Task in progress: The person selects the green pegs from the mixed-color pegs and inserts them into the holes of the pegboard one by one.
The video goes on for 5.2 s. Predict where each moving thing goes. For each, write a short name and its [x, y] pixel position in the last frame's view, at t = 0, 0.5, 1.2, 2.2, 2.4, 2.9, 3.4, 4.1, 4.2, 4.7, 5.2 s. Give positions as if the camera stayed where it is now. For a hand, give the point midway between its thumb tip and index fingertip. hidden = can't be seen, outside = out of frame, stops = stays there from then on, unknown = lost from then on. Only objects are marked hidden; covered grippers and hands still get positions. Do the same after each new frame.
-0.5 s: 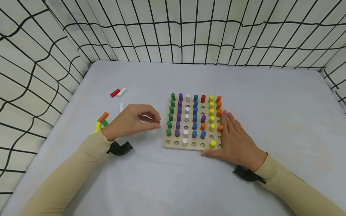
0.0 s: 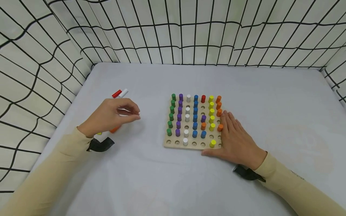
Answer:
green cylindrical peg: [108, 125] [108, 125] [108, 125] [111, 124] [112, 123] [112, 123] [113, 123] [117, 117] [119, 116] [128, 116] [139, 117]
left hand: [133, 117] [117, 115] [107, 119] [108, 125] [108, 125] [109, 125] [110, 124] [113, 120] [115, 120] [123, 119] [133, 120]

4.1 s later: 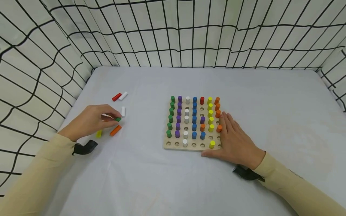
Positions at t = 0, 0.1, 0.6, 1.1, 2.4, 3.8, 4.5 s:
green cylindrical peg: [117, 119] [119, 119] [128, 118] [138, 119] [158, 122] [165, 136] [167, 140]
left hand: [113, 122] [115, 122] [123, 122] [133, 122] [152, 125] [159, 139] [161, 142]

